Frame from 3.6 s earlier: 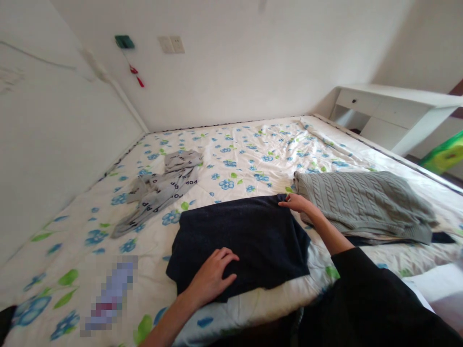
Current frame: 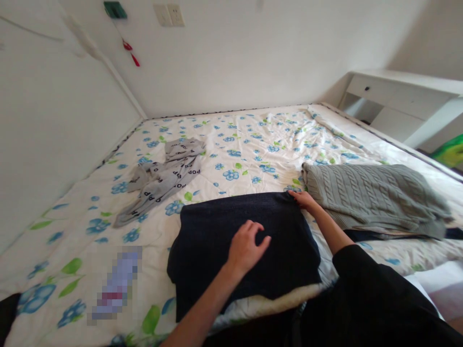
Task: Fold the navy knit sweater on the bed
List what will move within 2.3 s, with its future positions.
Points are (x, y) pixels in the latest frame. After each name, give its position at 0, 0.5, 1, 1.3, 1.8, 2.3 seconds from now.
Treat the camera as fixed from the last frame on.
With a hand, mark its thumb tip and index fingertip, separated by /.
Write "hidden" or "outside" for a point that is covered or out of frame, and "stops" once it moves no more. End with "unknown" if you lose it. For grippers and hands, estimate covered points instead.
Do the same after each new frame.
left hand: (266, 235)/(263, 230) (311, 258)/(311, 256) (257, 228)/(260, 222) (215, 216)/(217, 204) (198, 213)/(194, 204) (201, 219)/(199, 207)
right hand: (287, 192)/(293, 198) (289, 184)/(296, 191) (294, 190)/(297, 188) (266, 197)/(264, 188) (264, 199)/(270, 190) (270, 203)/(273, 194)

